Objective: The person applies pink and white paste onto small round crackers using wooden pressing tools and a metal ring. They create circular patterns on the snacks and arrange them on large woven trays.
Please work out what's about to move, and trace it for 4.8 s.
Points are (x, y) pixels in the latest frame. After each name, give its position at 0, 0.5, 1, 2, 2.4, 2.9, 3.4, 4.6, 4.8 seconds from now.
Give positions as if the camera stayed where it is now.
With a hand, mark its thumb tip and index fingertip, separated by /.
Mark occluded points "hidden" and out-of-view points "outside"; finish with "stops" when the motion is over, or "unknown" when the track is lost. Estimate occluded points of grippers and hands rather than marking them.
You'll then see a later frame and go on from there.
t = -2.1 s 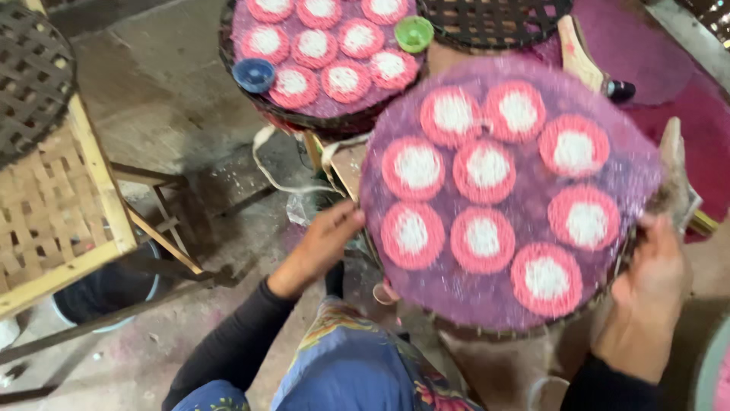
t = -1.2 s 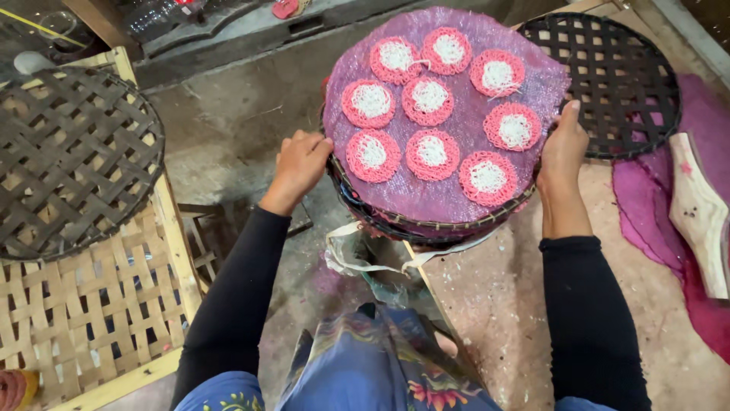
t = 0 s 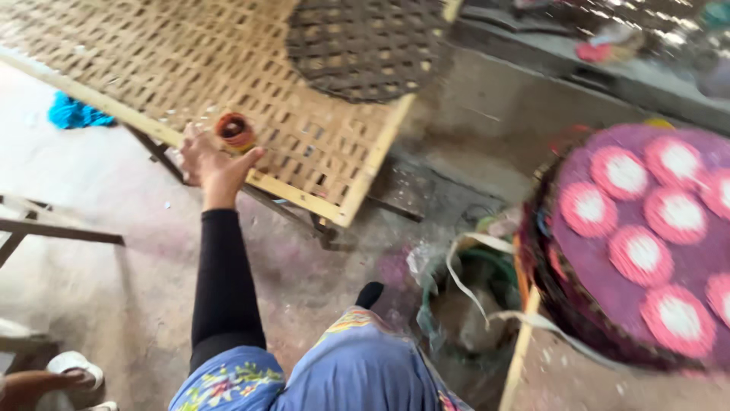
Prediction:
small dark brown cup: (233, 128) (227, 124) (532, 318) (591, 302) (617, 312) (635, 164) (633, 138) stops
small pink cup: hidden hidden (510, 304) (563, 305) (582, 306) (589, 284) stops
small pink cup: hidden hidden hidden (497, 306) (482, 292) (482, 276) (517, 257) outside (700, 356)
small yellow cup: (243, 148) hidden hidden hidden hidden hidden (461, 269) outside outside
left hand: (266, 151)/(187, 120) (257, 125)/(230, 98) (513, 334)/(577, 279) (506, 337)/(535, 279) (492, 322)/(519, 262) (493, 305)/(517, 242) (537, 291)/(568, 212) (471, 305)/(461, 296) (481, 322)/(480, 316)
right hand: (725, 331)/outside (587, 296)/(615, 262) (547, 311)/(542, 286) (614, 299)/(618, 290) (639, 306)/(631, 298) (664, 166)/(668, 161) (561, 249)/(556, 229) outside outside

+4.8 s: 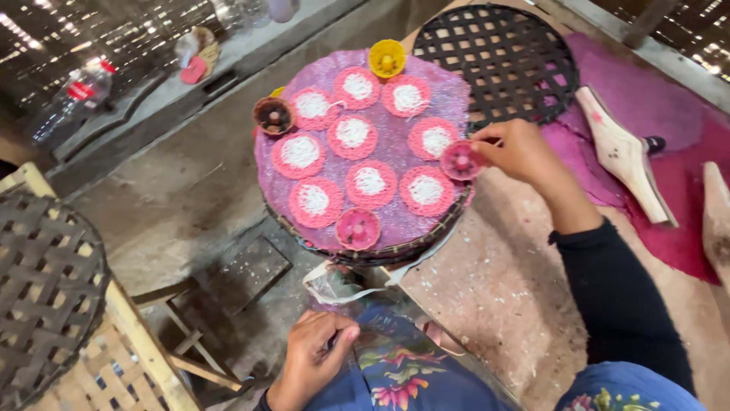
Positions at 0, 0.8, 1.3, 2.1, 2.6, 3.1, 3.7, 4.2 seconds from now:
small pink cup: (461, 161) (437, 157) stops
black woven round tray: (497, 66) (517, 29) (634, 177) (570, 355) (555, 352) stops
round purple mesh sheet: (639, 100) (639, 100) (639, 100) (639, 100) (635, 117) (641, 113) (618, 166) (610, 296)
pale wooden press plunger with pink stain: (618, 154) (618, 154) (618, 154) (618, 154) (681, 158) outside outside outside
wooden press barrel with black nozzle: (646, 147) (646, 147) (646, 147) (646, 147) (686, 183) outside hidden hidden
left hand: (355, 331)/(350, 330) (392, 358)/(386, 347) (407, 379)/(406, 361) (560, 332)/(569, 284) (583, 159)/(595, 132) (606, 150)/(599, 145) (586, 187)/(572, 189) (601, 385)/(598, 378)
right hand: (477, 146)/(475, 141) (561, 30)/(557, 37) outside (679, 309)/(705, 293) (672, 219)/(686, 213) outside outside outside

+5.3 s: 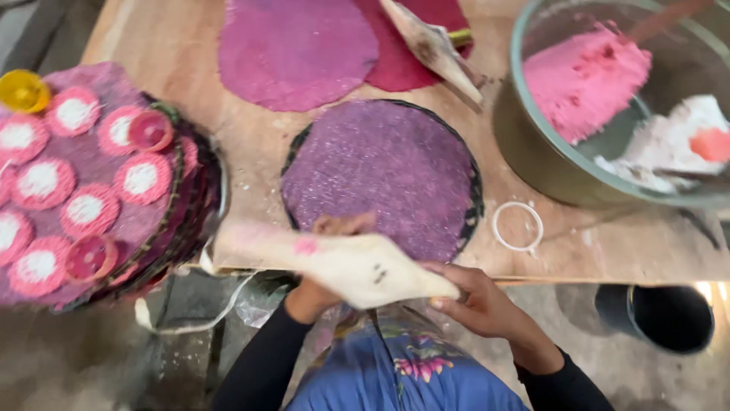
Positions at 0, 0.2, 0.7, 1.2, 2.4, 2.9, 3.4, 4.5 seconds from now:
pale wooden press plunger with pink stain: (365, 271) (326, 273) (239, 245) (253, 276) outside (471, 226) (511, 62) (388, 44)
wooden press barrel with black nozzle: hidden hidden (235, 275) hidden (295, 291) (381, 350) (484, 240) (388, 177)
thin white ring: (517, 226) (508, 223) (430, 201) (340, 219) stops
long brown wooden spatula: (664, 19) (664, 19) (664, 19) (664, 19) (664, 19) (664, 19) hidden (682, 22)
left hand: (380, 272)/(368, 229) (354, 275)/(345, 243) (277, 241)/(246, 224) (316, 266)/(300, 245) (314, 307)/(305, 277) (417, 314)/(400, 292) (449, 210)/(440, 177) (393, 191)/(371, 145)
right hand: (445, 290)/(433, 263) (498, 242)/(498, 235) (436, 234)/(436, 226) (374, 238)/(378, 216) (447, 280)/(463, 263) (501, 137)/(493, 141) outside (625, 37)/(627, 41)

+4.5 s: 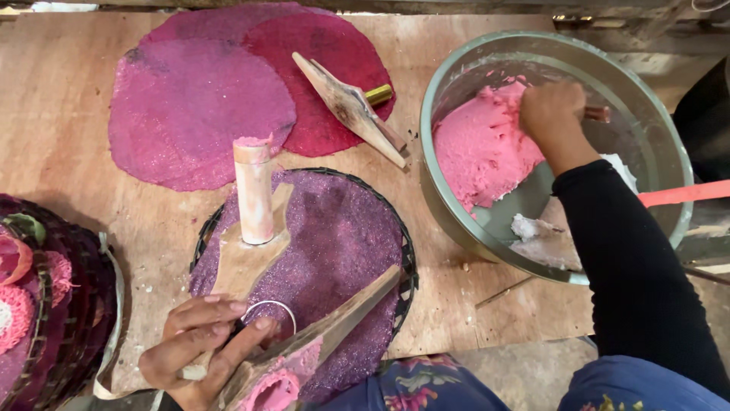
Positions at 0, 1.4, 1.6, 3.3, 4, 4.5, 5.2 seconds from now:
pale wooden press plunger with pink stain: (253, 245) (297, 229) (258, 229) (192, 209) (365, 337) (392, 289) (321, 365)
wooden press barrel with black nozzle: (279, 377) (327, 337) (312, 301) (253, 253) (137, 278) (257, 359) (319, 370)
long brown wooden spatula: (576, 112) (577, 164) (541, 190) (448, 257) (394, 349) stops
left hand: (296, 368)/(265, 319) (326, 296)/(314, 277) (308, 266)/(295, 247) (247, 226)/(218, 215) (174, 300)/(187, 262) (285, 363)/(249, 333) (343, 388)/(319, 350)
right hand: (533, 107)/(535, 109) (532, 148)/(531, 147) (555, 188)/(554, 195) (498, 277)/(508, 275) (411, 305)/(327, 301) (384, 346)/(418, 238) (335, 390)/(321, 288)

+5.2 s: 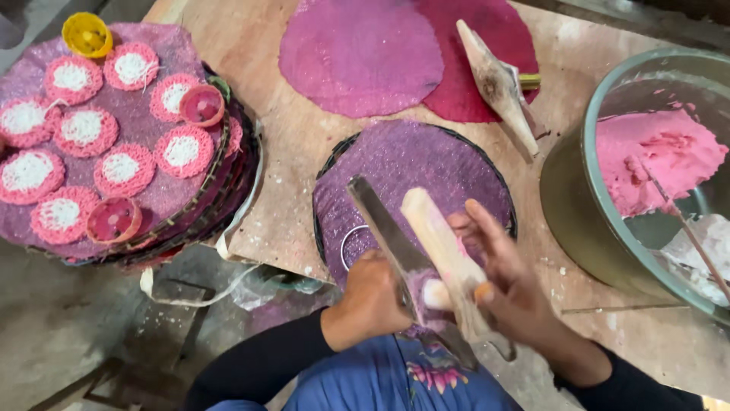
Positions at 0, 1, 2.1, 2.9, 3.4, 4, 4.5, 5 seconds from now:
black woven round tray: (414, 213) (414, 213) (414, 213) (411, 205) (399, 194) stops
round purple mesh sheet: (413, 211) (413, 211) (413, 211) (410, 211) (399, 197) stops
pale wooden press plunger with pink stain: (459, 274) (443, 278) (429, 205) (613, 259) (559, 207) (447, 232) (428, 245) (441, 240)
wooden press barrel with black nozzle: (420, 291) (394, 279) (372, 226) (559, 239) (500, 195) (411, 254) (387, 258) (409, 259)
left hand: (439, 316)/(426, 275) (420, 304)/(414, 257) (396, 245)/(381, 199) (319, 201)/(302, 199) (328, 197)/(292, 152) (243, 171)/(326, 160) (264, 184)/(300, 212) (295, 185)/(319, 206)
right hand: (472, 297)/(476, 210) (511, 134)/(511, 149) (491, 285)/(443, 247) (549, 308)/(531, 264) (538, 275)/(519, 238) (521, 258)/(496, 267) (480, 272)/(483, 271) (483, 266)/(510, 279)

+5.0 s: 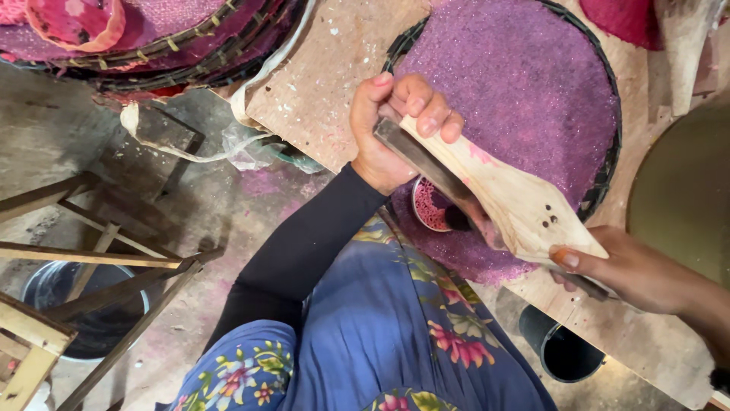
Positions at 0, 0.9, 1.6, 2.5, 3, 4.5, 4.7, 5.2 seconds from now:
black woven round tray: (500, 126) (500, 126) (500, 126) (500, 126) (490, 142) (514, 121) stops
round purple mesh sheet: (502, 132) (502, 132) (502, 132) (502, 132) (488, 144) (511, 121) stops
pale wooden press plunger with pink stain: (530, 211) (551, 209) (466, 130) (669, 246) (694, 234) (510, 179) (488, 171) (492, 182)
wooden press barrel with black nozzle: (479, 217) (501, 216) (381, 113) (558, 224) (607, 214) (449, 160) (424, 143) (452, 187)
thin white ring: (440, 202) (440, 202) (441, 208) (435, 189) stops
left hand: (382, 73)/(405, 114) (362, 68)/(461, 60) (470, 169)/(460, 103) (433, 167)/(420, 123) (399, 68)/(382, 61) (391, 33)/(393, 79) (364, 13)/(367, 66) (323, 32)/(401, 42)
right hand: (551, 251)/(565, 271) (573, 263)/(572, 274) (433, 238)/(446, 180) (543, 299)/(530, 246) (585, 285)/(564, 244) (523, 215)/(556, 246) (502, 208)/(528, 219) (519, 217)/(535, 255)

